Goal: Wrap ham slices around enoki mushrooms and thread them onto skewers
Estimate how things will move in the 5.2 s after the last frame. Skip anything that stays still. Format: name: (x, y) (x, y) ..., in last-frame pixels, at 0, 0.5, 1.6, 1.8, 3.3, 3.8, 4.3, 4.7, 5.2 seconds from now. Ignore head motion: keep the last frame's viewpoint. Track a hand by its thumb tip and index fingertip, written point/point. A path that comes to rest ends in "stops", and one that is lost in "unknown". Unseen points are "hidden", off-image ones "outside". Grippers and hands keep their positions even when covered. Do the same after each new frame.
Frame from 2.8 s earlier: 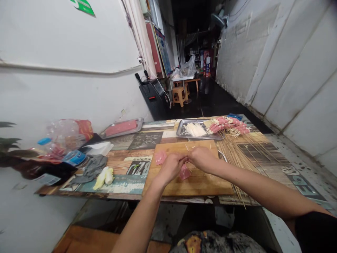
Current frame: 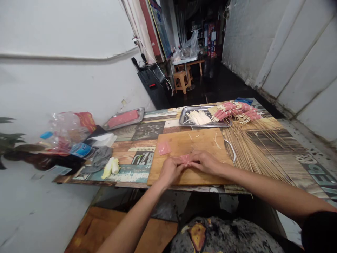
left hand: (189, 164)/(191, 165) (187, 163)/(190, 165) (186, 167)/(188, 164) (188, 163)/(187, 166) (186, 162)/(186, 162) (185, 161)/(186, 162) (185, 160)/(184, 163) (184, 160)/(184, 160) (186, 157)/(187, 158)

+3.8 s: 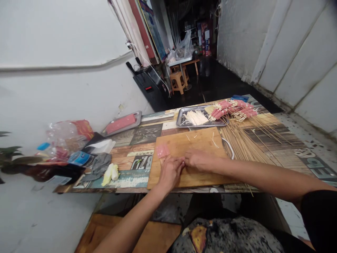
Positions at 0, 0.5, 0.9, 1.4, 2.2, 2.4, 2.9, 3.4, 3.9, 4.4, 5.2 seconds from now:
pink ham slice: (182, 161) (182, 160) (182, 160) (182, 158) (185, 156) stops
bamboo skewer: hidden hidden hidden hidden hidden hidden hidden (259, 149) (209, 176) (208, 176) (206, 176)
left hand: (184, 163)/(185, 163) (183, 162)/(183, 165) (183, 162)/(183, 161) (185, 158)/(186, 160) (184, 161)/(188, 156) (185, 160)/(188, 156) (185, 159)/(188, 155) (186, 158)/(188, 155) (186, 157)/(187, 156) (186, 157)/(187, 156) (186, 155)/(183, 159)

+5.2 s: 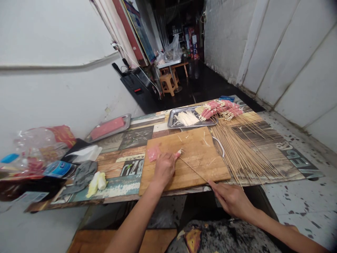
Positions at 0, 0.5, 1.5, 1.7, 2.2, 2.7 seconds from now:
pink ham slice: (176, 155) (176, 155) (177, 155) (183, 145) (204, 136) (202, 138)
bunch of enoki mushrooms: (179, 153) (179, 152) (179, 152) (185, 142) (205, 134) (198, 140)
bamboo skewer: (199, 175) (197, 174) (193, 166) (200, 154) (219, 141) (214, 143)
left hand: (178, 156)/(176, 161) (177, 156)/(177, 158) (178, 157)/(178, 158) (184, 148)/(185, 147) (206, 136)/(203, 140) (171, 167)/(173, 162)
right hand: (217, 190)/(208, 182) (215, 186)/(205, 179) (197, 170)/(193, 167) (206, 158)/(202, 156) (224, 145)/(219, 143) (172, 152)/(174, 153)

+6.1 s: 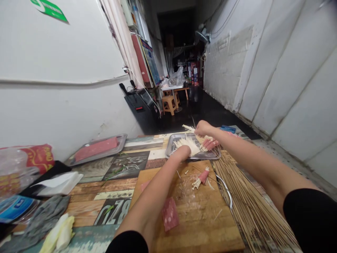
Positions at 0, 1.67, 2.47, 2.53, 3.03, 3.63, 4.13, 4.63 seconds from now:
pink ham slice: (170, 214) (170, 214) (170, 214) (170, 214) (168, 206) (168, 206) (167, 205) (165, 206)
bunch of enoki mushrooms: (191, 129) (174, 183) (169, 210) (169, 211) (171, 216) hidden hidden hidden
right hand: (196, 136)/(196, 137) (168, 184)/(172, 188) (171, 208)/(170, 211) (172, 210)/(170, 214) (176, 224)/(177, 218) (170, 213)/(172, 216) (170, 217)/(170, 212) (168, 215)/(168, 211)

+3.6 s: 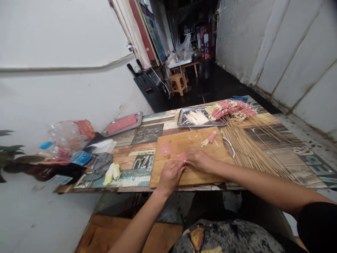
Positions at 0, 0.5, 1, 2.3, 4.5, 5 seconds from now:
left hand: (184, 167)/(187, 163) (184, 160)/(186, 162) (180, 160)/(183, 164) (181, 163)/(182, 158) (180, 158)/(181, 161) (182, 156)/(183, 158)

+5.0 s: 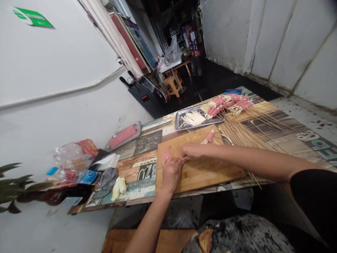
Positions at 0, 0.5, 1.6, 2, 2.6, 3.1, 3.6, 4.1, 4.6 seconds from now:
pink ham slice: (210, 137) (210, 137) (205, 136) (202, 165) (202, 165) (200, 165) (195, 164) (187, 159) (188, 157)
bunch of enoki mushrooms: (206, 141) (206, 141) (204, 141) (199, 172) (198, 172) (196, 173) (191, 171) (183, 166) (186, 162)
bamboo skewer: hidden hidden (219, 138) (214, 166) (212, 166) (211, 166) (204, 165) (196, 160) (197, 158)
left hand: (183, 161)/(184, 162) (182, 162)/(184, 158) (187, 157)/(188, 160) (187, 157)/(188, 158) (187, 156)/(187, 160) (187, 155)/(188, 160) (186, 156)/(187, 159) (185, 155)/(187, 163) (187, 160)/(188, 156)
right hand: (183, 160)/(187, 161) (181, 159)/(186, 160) (223, 139)/(219, 141) (218, 166)/(215, 170) (218, 170)/(216, 170) (216, 169)/(215, 171) (212, 169)/(208, 170) (201, 163)/(198, 163) (204, 159)/(201, 161)

